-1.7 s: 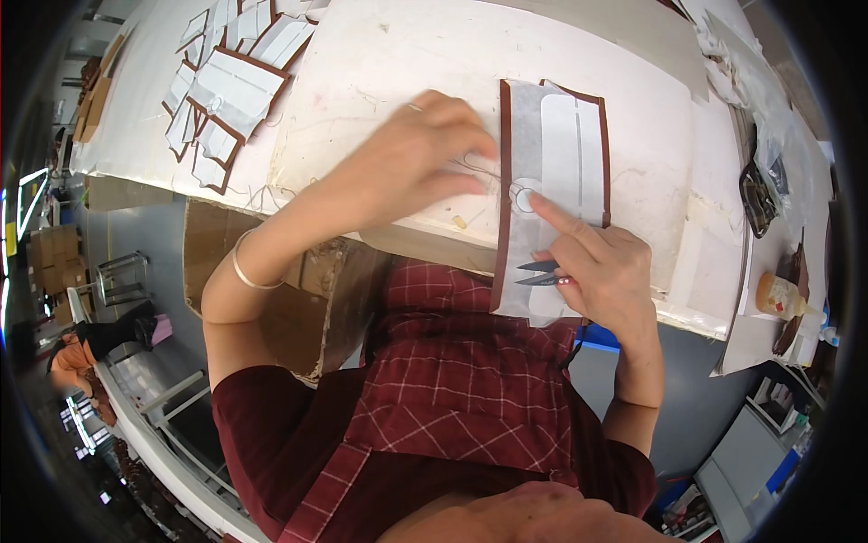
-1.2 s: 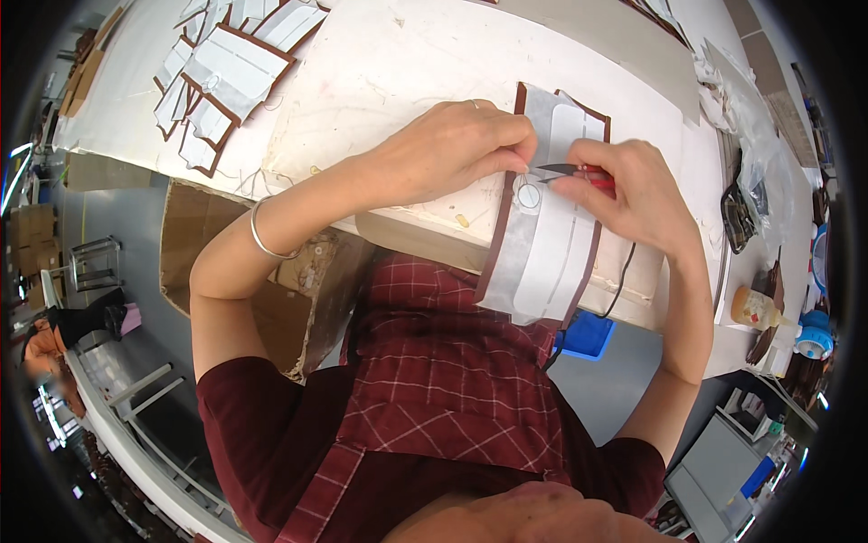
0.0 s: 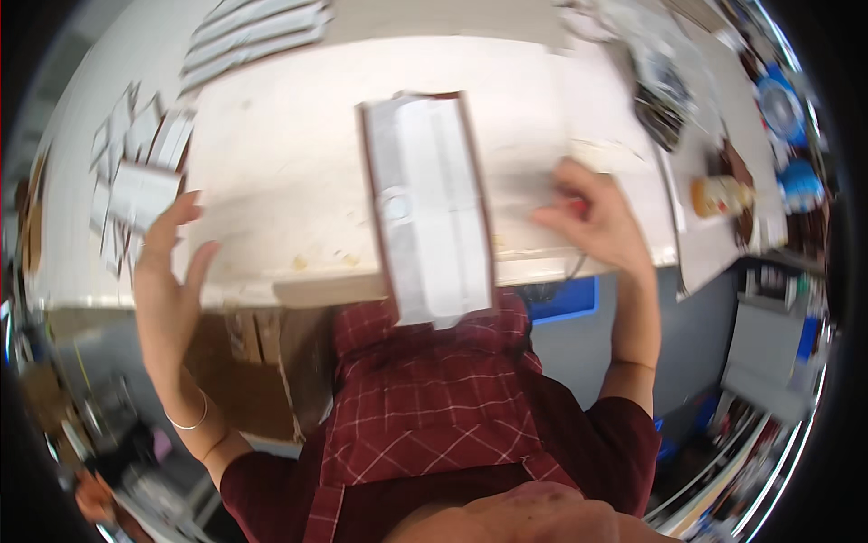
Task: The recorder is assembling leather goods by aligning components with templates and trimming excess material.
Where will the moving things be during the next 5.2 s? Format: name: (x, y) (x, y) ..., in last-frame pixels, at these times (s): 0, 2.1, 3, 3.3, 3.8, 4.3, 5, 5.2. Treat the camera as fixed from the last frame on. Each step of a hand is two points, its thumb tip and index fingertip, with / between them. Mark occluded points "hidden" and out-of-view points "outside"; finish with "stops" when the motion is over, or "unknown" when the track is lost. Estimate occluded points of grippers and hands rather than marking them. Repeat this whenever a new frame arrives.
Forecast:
red-handled thread snips: (578, 206) hidden (565, 210) (492, 268) (549, 184) (499, 195) (533, 190) (478, 298)
stack of brown leather panels: hidden (657, 52) (415, 190) (400, 213) stops
brown leather panel with white backing: hidden hidden (415, 190) (400, 213) stops
left hand: (208, 243)/(194, 191) (492, 211)/(502, 123) (428, 58)/(433, 14) (442, 144)/(448, 141) (452, 150)/(439, 163) (463, 177)/(448, 183) (318, 191)/(312, 187) (233, 249)/(226, 260)

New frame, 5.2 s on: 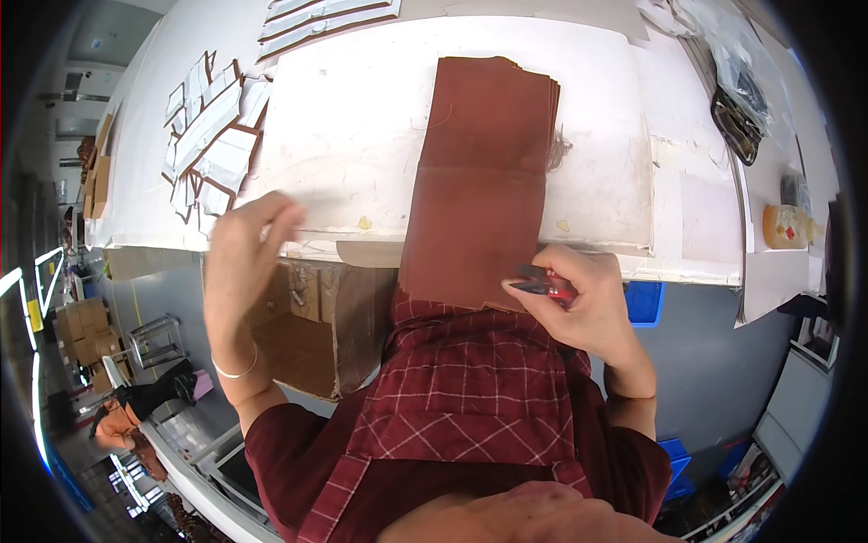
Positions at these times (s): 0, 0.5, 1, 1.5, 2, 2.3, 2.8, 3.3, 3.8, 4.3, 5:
red-handled thread snips: (545, 285) (573, 262) (574, 191) (571, 167) (630, 179) (641, 216) (511, 265) (502, 271) stops
brown leather panel with white backing: (481, 183) (466, 195) (388, 188) (174, 385) (474, 175) (488, 188) stops
left hand: (307, 211)/(298, 222) (545, 202)/(491, 205) (422, 186)/(426, 160) (132, 334)/(120, 328) (414, 184)/(429, 199) (445, 218)/(418, 239) (388, 137)/(383, 134) (451, 190)/(441, 182) (441, 202)/(438, 192) (445, 195)/(444, 180) (438, 169)/(434, 166)
right hand: (512, 290)/(538, 279) (524, 259)/(553, 257) (520, 211)/(565, 201) (530, 183)/(574, 186) (597, 176)/(607, 194) (605, 206)/(618, 204) (511, 249)/(545, 251) (512, 250)/(543, 259) (509, 248)/(541, 260) stops

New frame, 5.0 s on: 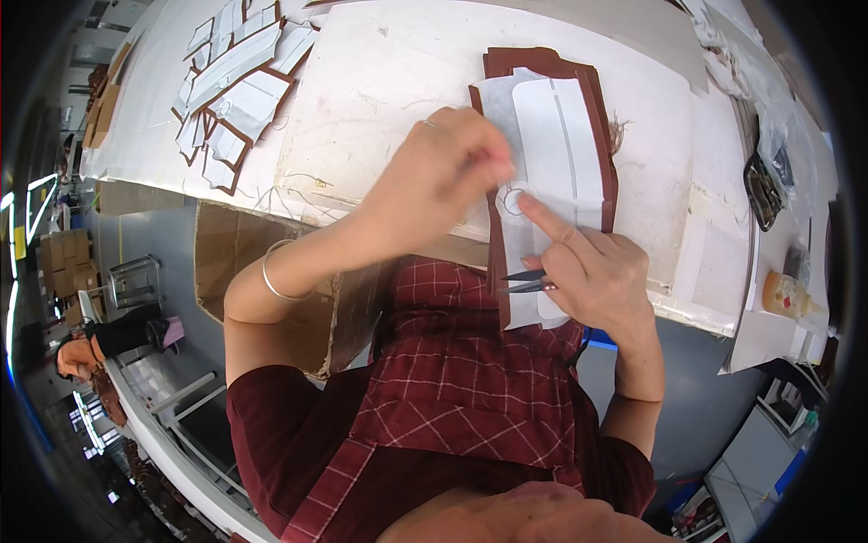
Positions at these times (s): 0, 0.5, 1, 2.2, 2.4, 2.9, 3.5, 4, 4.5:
red-handled thread snips: (530, 281) (537, 281) (591, 280) (571, 163) (593, 152) (687, 163) (651, 147) (668, 184) (658, 184)
brown leather panel with white backing: (545, 193) (545, 193) (545, 193) (556, 205) (551, 200) (309, 93) (288, 78) stops
left hand: (502, 162)/(496, 158) (445, 181)/(430, 177) (490, 192)/(493, 167) (511, 162)/(504, 152) (493, 148)/(494, 146) (190, 116)/(198, 117) (487, 100)/(489, 102) (611, 157)/(593, 161) (605, 186)/(591, 175)
right hand: (539, 256)/(576, 274) (547, 257)/(579, 275) (558, 262)/(590, 260) (550, 181)/(595, 178) (579, 178)/(610, 175) (689, 184)/(691, 201) (649, 165)/(661, 187) (640, 187)/(642, 184) (618, 186)/(619, 176)

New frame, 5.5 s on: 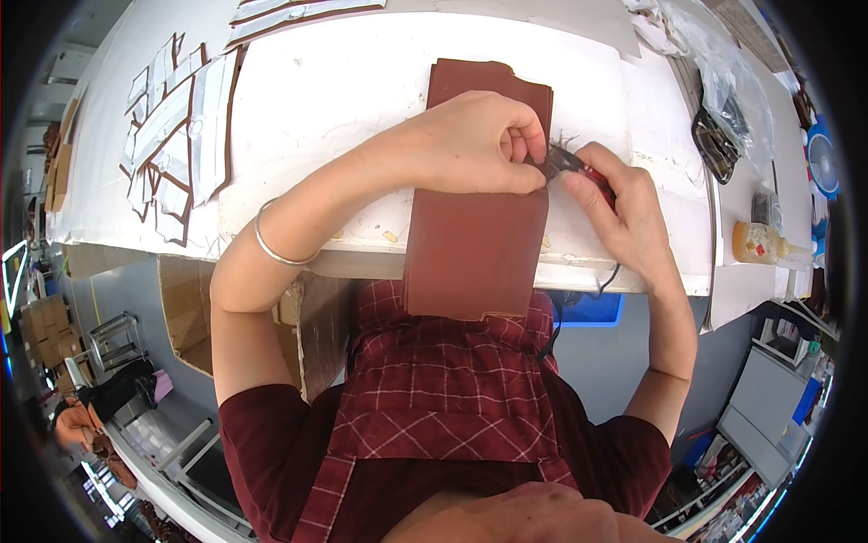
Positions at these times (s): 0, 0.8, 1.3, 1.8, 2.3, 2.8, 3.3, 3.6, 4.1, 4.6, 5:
red-handled thread snips: (580, 168) (574, 192) (599, 219) (532, 310) (571, 262) (534, 278) (494, 293) (486, 289) (479, 285) stops
brown leather panel with white backing: (479, 201) (479, 201) (479, 201) (479, 201) (471, 221) (572, 139) (499, 199) stops
left hand: (531, 173)/(528, 164) (551, 156)/(543, 163) (448, 98)/(446, 114) (331, 221)/(329, 228) (536, 192)/(486, 198) (439, 104)/(465, 128) (461, 180)/(450, 167) (404, 138)/(408, 128) (451, 200)/(448, 187) (448, 201)/(452, 190) (449, 194)/(446, 183)
right hand: (564, 179)/(575, 177) (557, 199)/(573, 205) (578, 239)/(583, 229) (506, 301)/(548, 233) (526, 264)/(551, 253) (595, 202)/(602, 201) (483, 268)/(537, 280) (491, 263)/(531, 281) (480, 259)/(525, 277) stops

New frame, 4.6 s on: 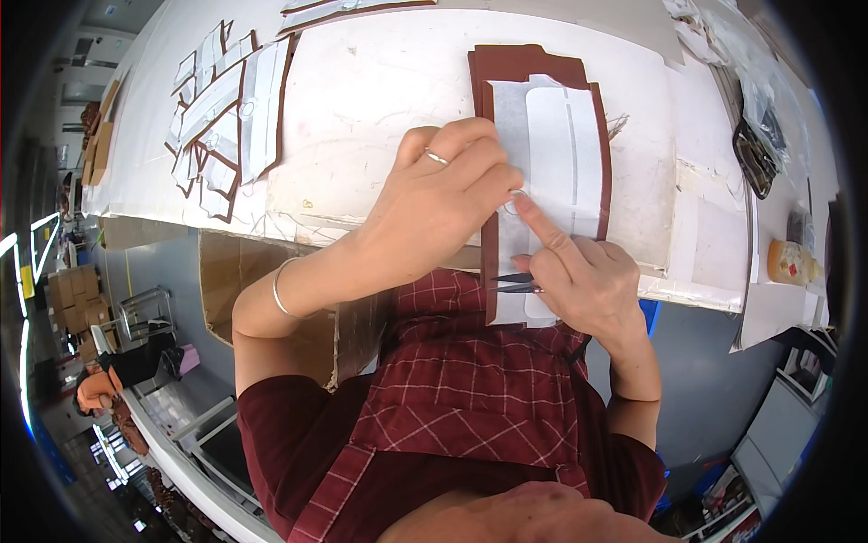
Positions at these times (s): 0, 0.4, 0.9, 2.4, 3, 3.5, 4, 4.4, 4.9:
red-handled thread snips: (519, 284) (520, 285) (521, 287) (531, 286) (531, 289) (583, 288) (569, 171) (561, 145) (565, 137)
left hand: (496, 195)/(500, 184) (498, 189)/(495, 177) (498, 180)/(498, 165) (495, 188)/(491, 175) (459, 184)/(446, 156) (491, 202)/(474, 153) (491, 178)/(490, 164) (498, 160)/(494, 151) (501, 153)/(495, 141)
right hand: (530, 250)/(565, 278) (527, 254)/(566, 280) (527, 255)/(567, 281) (529, 253)/(574, 282) (527, 255)/(574, 284) (549, 268)/(589, 272) (555, 189)/(585, 173) (544, 168)/(578, 159) (537, 158)/(574, 158)

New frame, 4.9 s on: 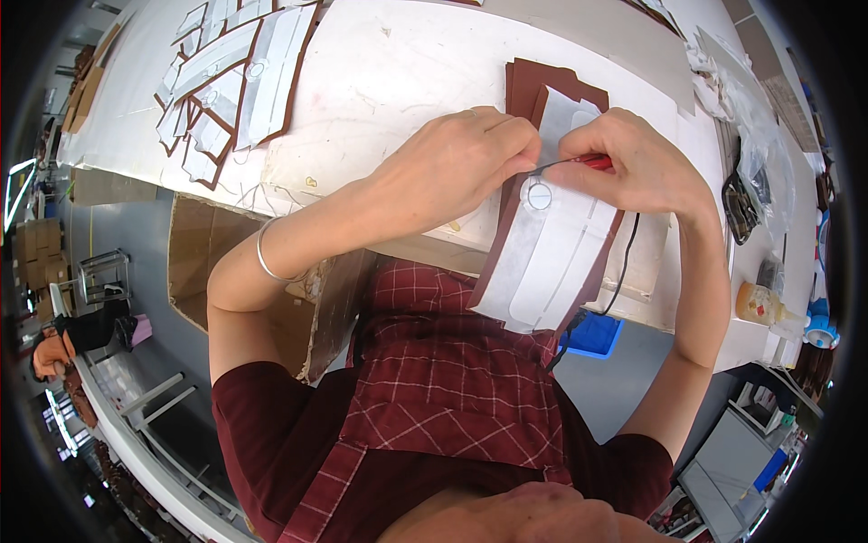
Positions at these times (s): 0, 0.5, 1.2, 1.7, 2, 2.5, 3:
red-handled thread snips: (583, 162) (613, 136) (673, 149) (587, 61) (543, 50) (681, 122) (689, 194)
brown leather panel with white backing: (549, 214) (559, 209) (547, 193) (478, 165) (436, 163) (244, 103) (256, 93)
left hand: (524, 165)/(520, 153) (333, 222)/(337, 199) (461, 177)/(469, 145) (283, 99)/(275, 66) (300, 69)/(286, 30) (231, 78)/(217, 57) (572, 129)/(574, 133)
right hand: (555, 176)/(586, 182) (595, 181)/(622, 186) (601, 144)/(651, 166) (523, 70)/(564, 86) (489, 56)/(510, 58) (692, 101)/(653, 112) (672, 198)/(668, 196)

